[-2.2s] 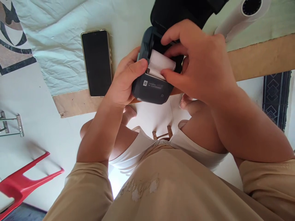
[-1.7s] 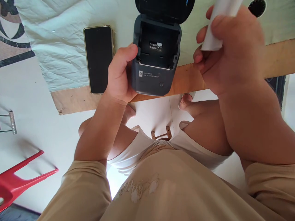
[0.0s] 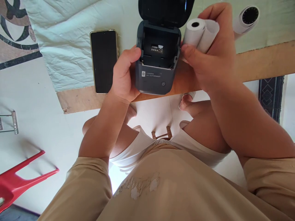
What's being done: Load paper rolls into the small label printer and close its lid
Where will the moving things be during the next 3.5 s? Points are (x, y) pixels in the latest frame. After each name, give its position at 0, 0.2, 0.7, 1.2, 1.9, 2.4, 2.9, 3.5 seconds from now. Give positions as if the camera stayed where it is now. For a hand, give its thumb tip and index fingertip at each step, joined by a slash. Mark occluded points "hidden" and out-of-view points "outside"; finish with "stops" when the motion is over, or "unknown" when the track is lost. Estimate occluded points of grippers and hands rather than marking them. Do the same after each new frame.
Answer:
white paper roll with narrow core: (189, 38) (189, 36) (188, 43) (186, 43) (189, 47) (187, 50) (192, 47) (194, 49)
left hand: (140, 48)/(152, 52) (135, 46)/(153, 46) (137, 45)/(155, 46) (139, 47)/(149, 55) (140, 48)/(151, 54) (141, 48)/(152, 53) stops

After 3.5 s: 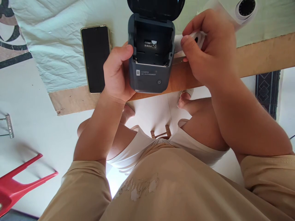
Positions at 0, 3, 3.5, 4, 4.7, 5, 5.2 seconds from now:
white paper roll with wide black core: (243, 12) hidden (185, 45) (174, 50) (168, 52) (167, 52) (162, 61)
left hand: (132, 43)/(146, 48) (134, 45)/(146, 47) (135, 45)/(148, 46) (136, 44)/(147, 45) (136, 45)/(146, 45) (137, 45)/(149, 47) (135, 45)/(155, 48)

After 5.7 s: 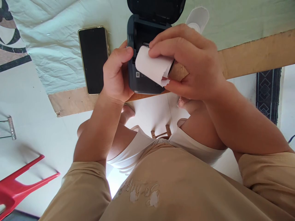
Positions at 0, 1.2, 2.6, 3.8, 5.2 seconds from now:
white paper roll with wide black core: (155, 64) (162, 59) (165, 52) (169, 47) (163, 52)
left hand: (131, 45)/(147, 48) (132, 45)/(145, 48) (133, 47)/(142, 27) (134, 47)/(144, 41) (133, 46)/(145, 39)
right hand: (167, 75)/(151, 56) (167, 73)/(165, 46) (175, 56)/(166, 45) (169, 63)/(172, 32) (175, 68)/(172, 48)

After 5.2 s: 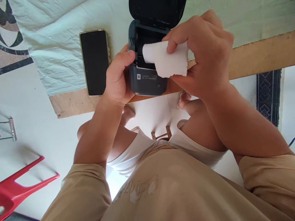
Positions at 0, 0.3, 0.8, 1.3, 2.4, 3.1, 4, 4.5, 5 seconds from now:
white paper roll with wide black core: (163, 55) (156, 54) (156, 56) (159, 46) (157, 59) (157, 55) (155, 58) (153, 60) (153, 60)
left hand: (134, 49)/(145, 42) (134, 51)/(143, 51) (134, 50)/(143, 51) (134, 50)/(143, 51) (135, 46)/(147, 48) (139, 48)/(149, 49) unknown
right hand: (175, 70)/(172, 51) (174, 71)/(174, 56) (170, 72)/(168, 58) (178, 63)/(176, 50) (171, 73)/(165, 52) (167, 59)/(163, 50) (172, 64)/(164, 57) (169, 79)/(166, 75) (159, 88)/(160, 79)

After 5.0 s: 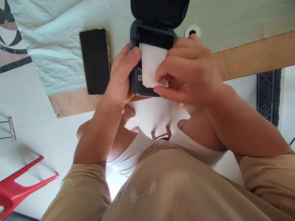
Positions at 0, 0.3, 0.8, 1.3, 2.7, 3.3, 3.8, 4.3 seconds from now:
dark label printer with hinged lid: hidden (152, 55) (152, 54) (151, 55) hidden (152, 54) (152, 54) (159, 61)
white paper roll with wide black core: (154, 59) (154, 56) (154, 56) (154, 56) (153, 56) (153, 56) (154, 56) (158, 65)
right hand: (160, 87)/(161, 78) (159, 85)/(160, 79) (158, 83)/(160, 80) (158, 83)/(160, 80) (158, 82)/(157, 80) (159, 83)/(157, 80) (165, 78)/(160, 73) (171, 61)/(164, 56)

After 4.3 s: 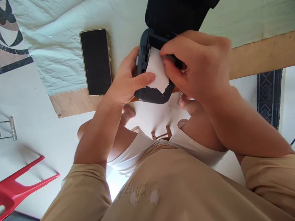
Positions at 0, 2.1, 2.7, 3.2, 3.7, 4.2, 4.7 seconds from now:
dark label printer with hinged lid: (160, 61) (152, 57) stops
white paper roll with narrow core: (191, 37) (191, 37) (182, 39) (191, 34) (193, 39) (199, 25) (196, 29)
white paper roll with wide black core: (159, 65) (219, 17) (224, 19) (224, 19) hidden hidden hidden
left hand: (159, 72)/(157, 53) (133, 47)/(145, 53) (127, 41)/(147, 47) (135, 45)/(146, 54) stops
right hand: (172, 62)/(165, 56) (230, 21)/outside (183, 52)/(174, 30) (183, 48)/(182, 18) (190, 51)/(186, 32) (192, 33)/(201, 4) (191, 45)/(194, 33)

